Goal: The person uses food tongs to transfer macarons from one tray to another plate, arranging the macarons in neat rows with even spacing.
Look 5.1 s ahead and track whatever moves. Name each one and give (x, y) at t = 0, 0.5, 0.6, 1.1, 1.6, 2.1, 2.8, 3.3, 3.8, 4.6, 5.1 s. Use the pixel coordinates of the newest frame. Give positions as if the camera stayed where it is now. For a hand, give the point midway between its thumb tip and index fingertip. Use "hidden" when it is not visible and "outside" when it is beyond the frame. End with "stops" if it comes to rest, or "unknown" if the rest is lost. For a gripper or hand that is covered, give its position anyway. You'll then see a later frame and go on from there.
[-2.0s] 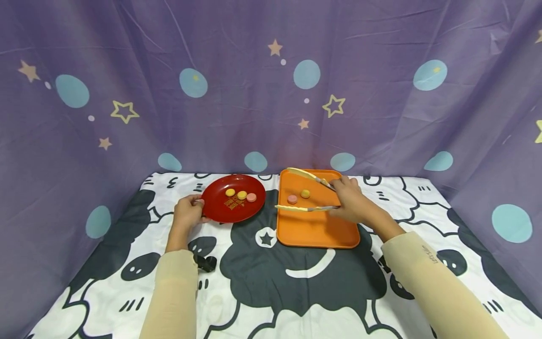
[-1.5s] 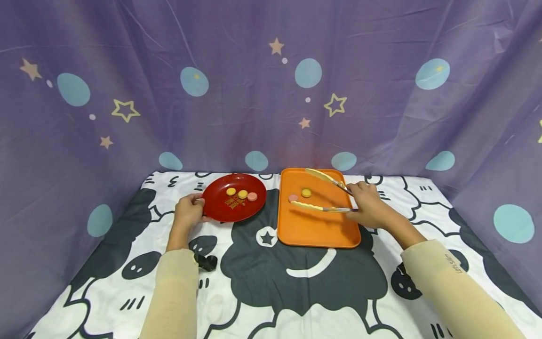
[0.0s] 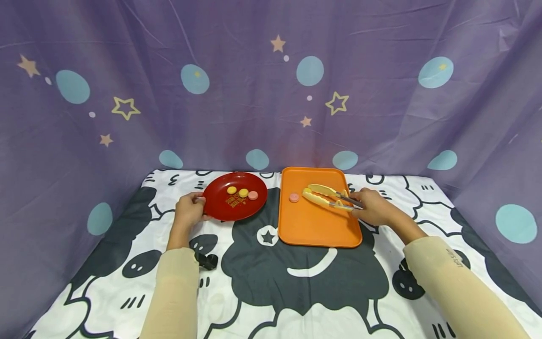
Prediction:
metal tongs with yellow tips: (334, 199) (334, 199) (334, 198) (327, 191) (307, 186) (289, 188) (277, 194) (270, 198) (267, 198) (270, 197) (283, 193)
yellow macaron: (307, 191) (308, 191) (307, 189) (300, 183) (279, 180) (261, 184) (249, 192) (243, 197) stops
right hand: (343, 206) (343, 205) (344, 205) (336, 197) (316, 192) (299, 192) (284, 200) (278, 203) (277, 203) (280, 203) (293, 199)

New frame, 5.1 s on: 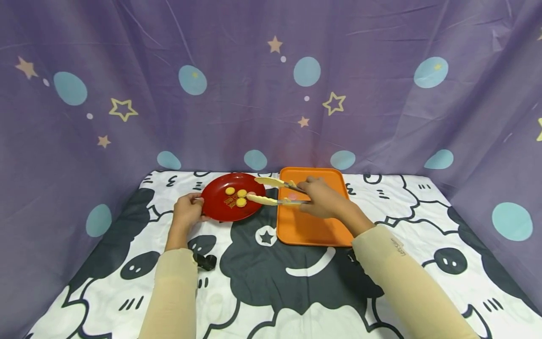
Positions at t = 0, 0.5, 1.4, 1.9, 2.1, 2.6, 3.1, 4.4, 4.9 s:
metal tongs with yellow tips: (281, 193) (301, 191) (324, 199) (323, 200) (321, 200) (320, 201) (321, 201) (284, 188) (270, 191)
pink macaron: (292, 198) (292, 198) (292, 198) (292, 198) (292, 198) (292, 196) (293, 196) (256, 186) (241, 190)
right hand: (291, 199) (310, 196) (334, 202) (331, 204) (329, 205) (329, 206) (329, 205) (293, 191) (280, 198)

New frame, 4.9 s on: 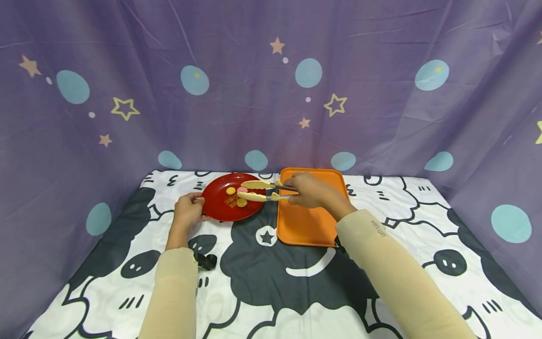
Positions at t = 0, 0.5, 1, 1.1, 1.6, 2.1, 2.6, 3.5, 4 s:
metal tongs with yellow tips: (271, 191) (261, 196) (259, 196) (259, 196) (258, 197) (259, 197) (267, 191) (299, 185) (335, 185)
pink macaron: (242, 190) (234, 195) (233, 196) stops
right hand: (281, 198) (270, 200) (268, 202) (268, 202) (267, 204) (267, 203) (276, 197) (305, 189) (342, 192)

